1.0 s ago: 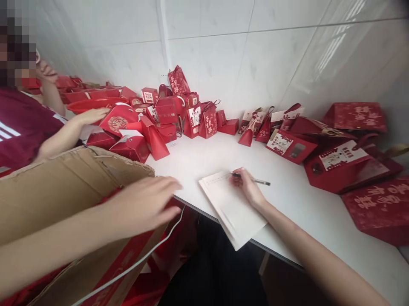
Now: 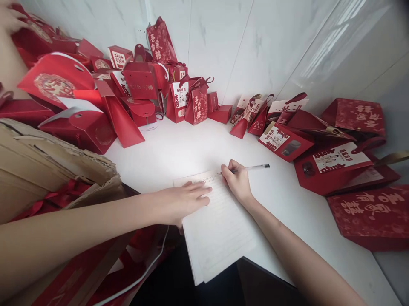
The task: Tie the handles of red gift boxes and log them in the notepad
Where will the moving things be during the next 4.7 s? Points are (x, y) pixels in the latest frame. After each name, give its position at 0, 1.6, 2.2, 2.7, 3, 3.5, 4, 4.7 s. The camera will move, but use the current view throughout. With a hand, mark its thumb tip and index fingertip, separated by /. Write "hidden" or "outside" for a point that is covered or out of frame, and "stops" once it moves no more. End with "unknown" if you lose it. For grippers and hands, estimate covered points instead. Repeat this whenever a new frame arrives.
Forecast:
black and clear pen: (248, 168) (247, 178) (232, 179) stops
red gift box with cartoon couple: (243, 121) (243, 121) (243, 121) (236, 122) (235, 130) (196, 175) (195, 179) (195, 181)
left hand: (181, 225)/(206, 207) (174, 235)/(206, 205) (171, 217)/(204, 203) (185, 209)/(203, 194) (195, 183)/(205, 165) (196, 142)/(195, 146) (193, 149)/(206, 136) (192, 154)/(208, 131)
right hand: (224, 168)/(231, 176) (248, 167)/(240, 157) (245, 139)/(244, 130) (245, 105)/(246, 108) (262, 106)/(262, 106) (217, 151)/(213, 148) (207, 154)/(200, 153) (206, 150)/(201, 154)

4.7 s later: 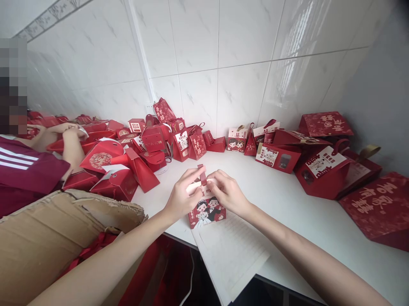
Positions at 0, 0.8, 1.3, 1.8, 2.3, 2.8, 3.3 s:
red gift box with cartoon couple: (206, 207) (206, 207) (206, 207) (206, 208) (206, 208) (207, 208) (203, 187)
left hand: (200, 186)/(207, 167) (200, 185)/(207, 166) (199, 184)/(206, 167) (199, 185)/(206, 168) (199, 185)/(205, 168) (200, 184)/(196, 162) (192, 170)/(196, 172)
right hand: (209, 181)/(206, 185) (209, 181)/(206, 185) (209, 180)/(205, 184) (209, 181)/(204, 184) (210, 183)/(204, 184) (210, 181)/(207, 185) (240, 148)/(231, 142)

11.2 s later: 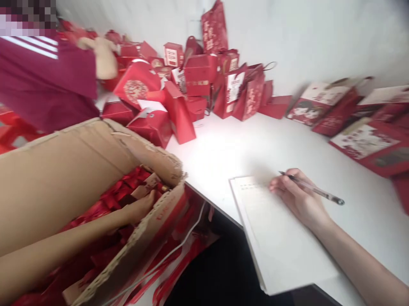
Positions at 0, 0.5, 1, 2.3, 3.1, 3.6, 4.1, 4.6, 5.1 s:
black and clear pen: (312, 188) outside outside (298, 192) (319, 200) (309, 201) (350, 204) outside outside
white lined notepad: (281, 234) (281, 234) (274, 229) (285, 247) (286, 245) (312, 256) stops
right hand: (285, 179)/(289, 179) (365, 167)/(326, 173) (311, 167)/(308, 174) (257, 186)/(269, 198) (273, 173)/(273, 185) (264, 164)/(236, 161) (311, 173)/(304, 171) outside outside/(400, 147)

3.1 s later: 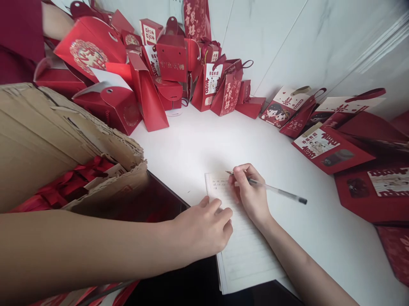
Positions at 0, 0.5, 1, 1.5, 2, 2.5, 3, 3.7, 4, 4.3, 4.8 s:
black and clear pen: (268, 188) hidden (298, 194) (364, 229) stops
white lined notepad: (243, 238) (264, 247) stops
red window gift box with gold handle: (329, 149) (329, 149) (329, 149) (329, 149) (318, 145) (282, 117) (227, 174) stops
left hand: (218, 224)/(222, 222) (215, 225)/(224, 221) (216, 236)/(219, 220) (209, 225)/(221, 224) (206, 221)/(219, 218) (235, 171)/(239, 128) (238, 139)/(229, 143) (237, 140)/(234, 113) (235, 140)/(244, 142) (233, 144)/(255, 134) (236, 145)/(256, 134)
right hand: (237, 166)/(237, 179) (226, 153)/(202, 151) (272, 168)/(267, 167) (359, 165)/(350, 155) (353, 151)/(339, 149) (325, 132)/(318, 147) (275, 173)/(265, 168) (270, 112)/(273, 92) (252, 149)/(251, 136) (254, 150)/(254, 135) (253, 148)/(245, 146)

